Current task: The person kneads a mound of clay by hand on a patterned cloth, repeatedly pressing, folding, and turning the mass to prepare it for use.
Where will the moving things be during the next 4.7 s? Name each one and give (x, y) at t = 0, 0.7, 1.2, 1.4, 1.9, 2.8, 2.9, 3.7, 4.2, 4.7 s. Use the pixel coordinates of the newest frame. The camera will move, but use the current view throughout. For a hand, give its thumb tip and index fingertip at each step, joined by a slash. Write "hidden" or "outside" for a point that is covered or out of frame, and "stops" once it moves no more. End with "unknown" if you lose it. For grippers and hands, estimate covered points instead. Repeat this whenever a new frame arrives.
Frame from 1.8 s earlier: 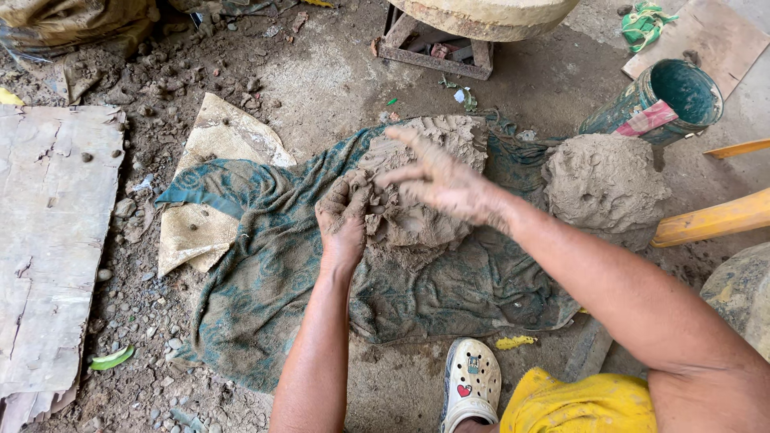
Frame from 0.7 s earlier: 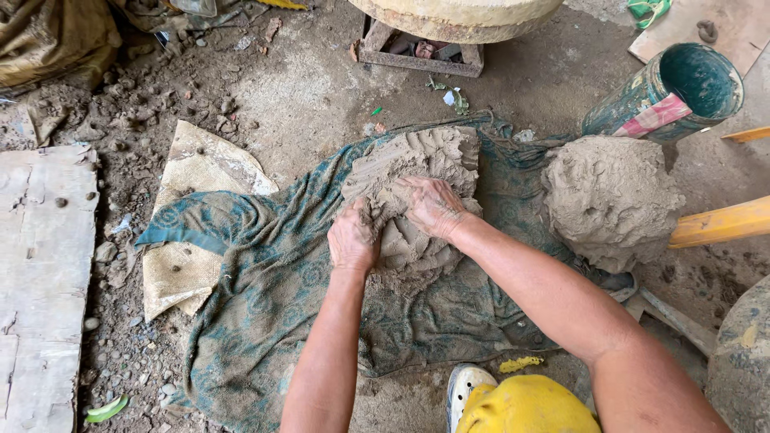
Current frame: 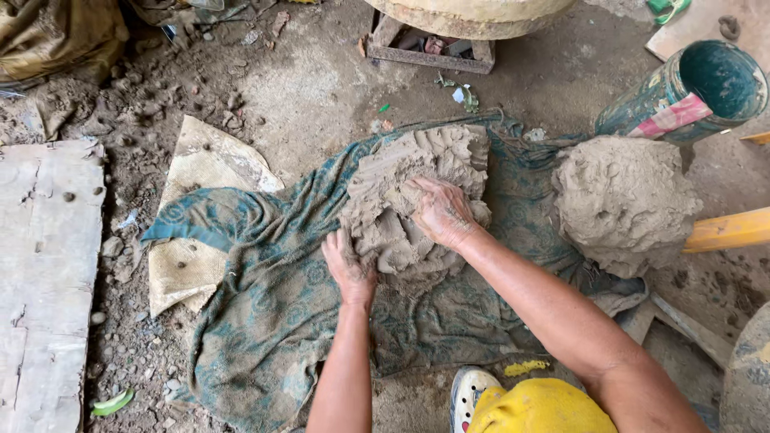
kneaded lump of grey clay: (395, 226) (455, 324) (445, 224) (432, 233) (417, 241) (432, 267) (428, 255) (412, 193) (412, 205) (434, 257)
left hand: (379, 245)/(343, 223) (406, 322)/(387, 280) (500, 272)/(493, 219) (439, 198)/(394, 149) (394, 252)/(381, 208) (428, 311)/(411, 240) (417, 295)/(402, 228) (395, 217)/(374, 171) (414, 238)/(387, 175) (430, 296)/(411, 230)
right hand: (422, 208)/(412, 184) (514, 328)/(516, 340) (501, 221)/(535, 190) (445, 224)/(466, 173) (428, 243)/(451, 217) (435, 297)/(465, 234) (426, 284)/(456, 224) (465, 180)/(450, 167) (430, 225)/(450, 173) (437, 286)/(460, 228)

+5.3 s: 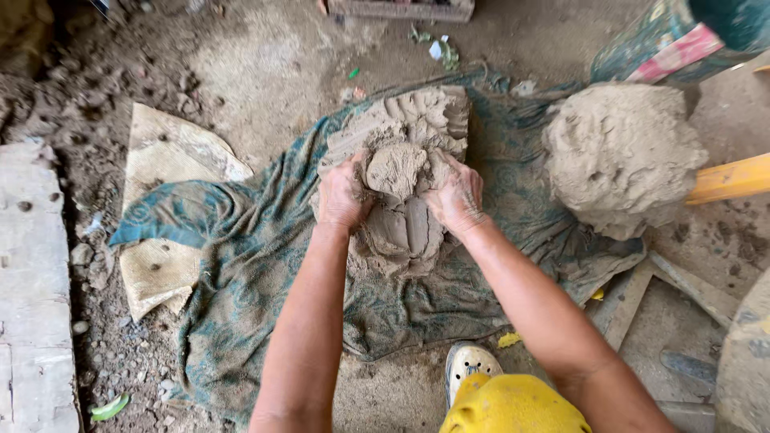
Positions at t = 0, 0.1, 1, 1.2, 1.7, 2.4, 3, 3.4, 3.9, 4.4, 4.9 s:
left hand: (371, 202)/(363, 154) (374, 197)/(367, 153) (379, 196)/(367, 152) (380, 197)/(367, 151) (382, 202)/(369, 153) (381, 201)/(366, 155) (382, 208)/(367, 161) (384, 209)/(365, 160) stops
right hand: (429, 190)/(435, 144) (434, 189)/(438, 146) (413, 223)/(396, 212) (409, 243)/(413, 233) (625, 127)/(611, 120) (446, 259)/(417, 242) (440, 261)/(420, 241) (429, 255)/(389, 229) (419, 244)/(388, 225) (437, 246)/(437, 246) (660, 157)/(654, 164)

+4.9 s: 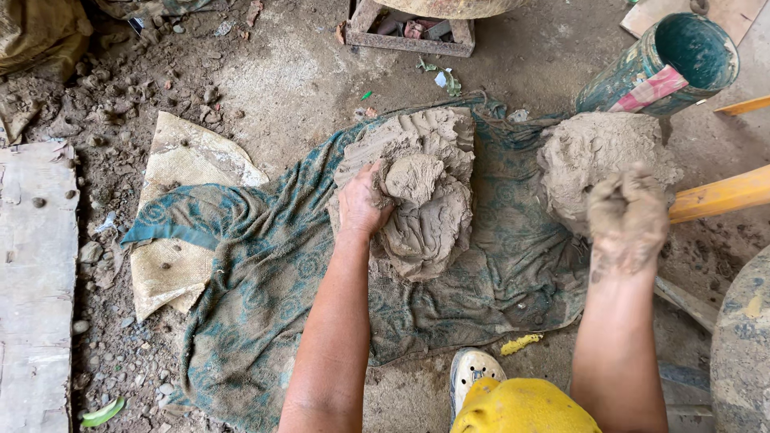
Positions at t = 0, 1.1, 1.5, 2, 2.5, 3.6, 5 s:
kneaded lump of grey clay: (414, 190) (410, 251) (410, 220) (405, 210) (410, 230) (403, 223) (392, 209)
left hand: (397, 207)/(380, 161) (386, 265)/(381, 218) (367, 224)/(383, 199) (401, 243)/(381, 181) (386, 238)/(386, 209) (374, 228)/(386, 203) (369, 216)/(346, 208)
right hand: (645, 168)/(640, 173) (428, 296)/(445, 219) (430, 242)/(429, 193) (408, 251)/(428, 183) (424, 252)/(421, 204) (414, 239)/(414, 203) (424, 209)/(427, 176)

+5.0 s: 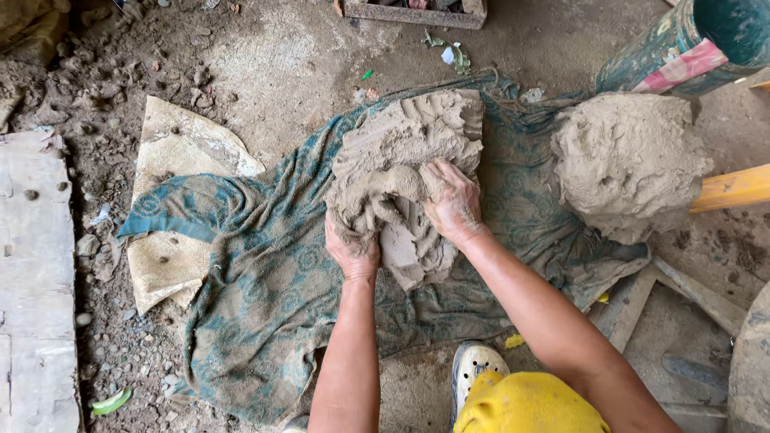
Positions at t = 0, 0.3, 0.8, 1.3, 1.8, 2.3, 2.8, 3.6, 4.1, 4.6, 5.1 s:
kneaded lump of grey clay: (395, 202) (395, 239) (444, 242) (421, 207) (404, 196) (404, 207) (412, 226) (415, 251) (405, 188) (394, 189) (395, 192)
left hand: (370, 211)/(345, 202) (367, 243)/(338, 234) (493, 243)/(502, 205) (423, 250)/(387, 158) (387, 216)/(368, 183) (394, 230)/(382, 189) (378, 238)/(390, 196) (388, 263)/(392, 219) (374, 175)/(378, 170) (385, 240)/(327, 197) (355, 210)/(342, 201)
right hand: (429, 201)/(433, 165) (426, 243)/(423, 225) (500, 271)/(514, 228) (452, 224)/(476, 165) (428, 206)/(434, 169) (417, 259)/(428, 204) (429, 244)/(423, 197) (426, 283)/(426, 228) (431, 185)/(417, 156) (430, 191)/(439, 150) (430, 189)/(436, 148)

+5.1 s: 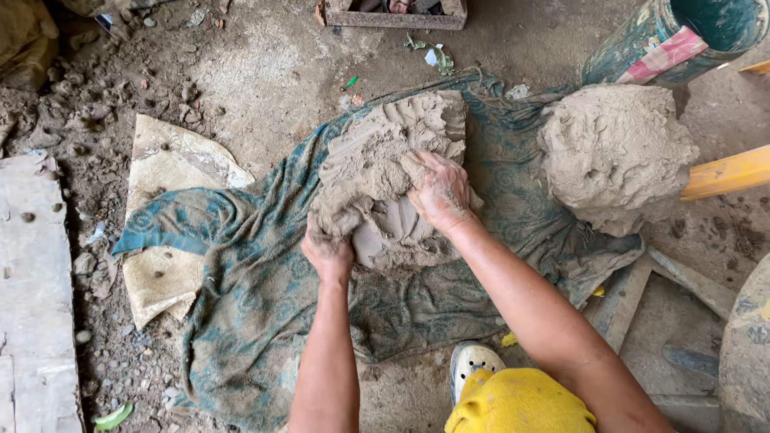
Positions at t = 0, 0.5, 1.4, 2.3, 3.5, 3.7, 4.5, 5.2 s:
kneaded lump of grey clay: (383, 198) (381, 200) (380, 198) (383, 209) (401, 204) (402, 206) (376, 204) (476, 201)
left hand: (344, 219)/(331, 210) (384, 257)/(323, 236) (360, 235)/(322, 227) (372, 254)/(340, 226) (356, 240)/(328, 221) (357, 241)/(329, 221) (352, 239)/(323, 217) (372, 189)/(376, 167)
right hand: (417, 193)/(420, 151) (418, 194)/(420, 157) (417, 187)/(421, 149) (413, 199)/(415, 149) (534, 223)/(543, 180) unknown

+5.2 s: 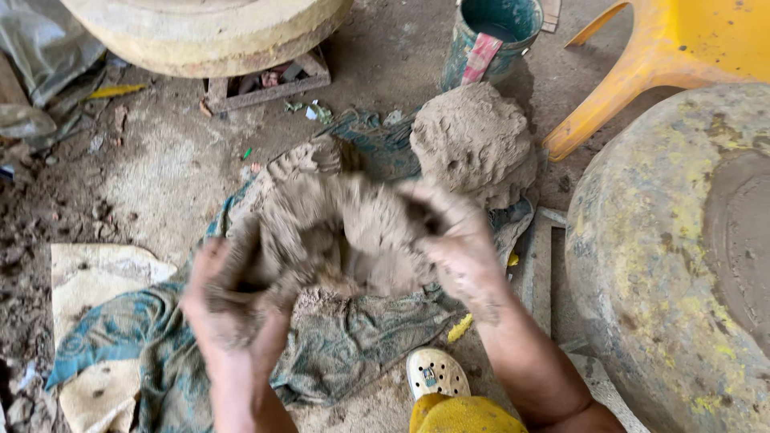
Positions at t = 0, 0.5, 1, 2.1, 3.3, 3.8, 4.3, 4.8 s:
kneaded lump of grey clay: (343, 229) (511, 92) (476, 141) stops
small chunk of grey clay: hidden hidden hidden hidden (336, 168) (338, 169) (360, 171) (350, 158)
left hand: (233, 246)/(245, 228) (429, 130)/(420, 86) (308, 253)/(296, 223) (325, 287)/(281, 242) (324, 205)/(294, 209) (325, 214)/(298, 214) (322, 208)/(297, 214) (306, 197)/(283, 202)
right hand: (412, 243)/(404, 202) (520, 152)/(539, 138) (492, 210)/(496, 192) (376, 230)/(372, 188) (339, 189)/(315, 173) (332, 191)/(314, 176) (332, 180)/(319, 177) (330, 170)/(321, 161)

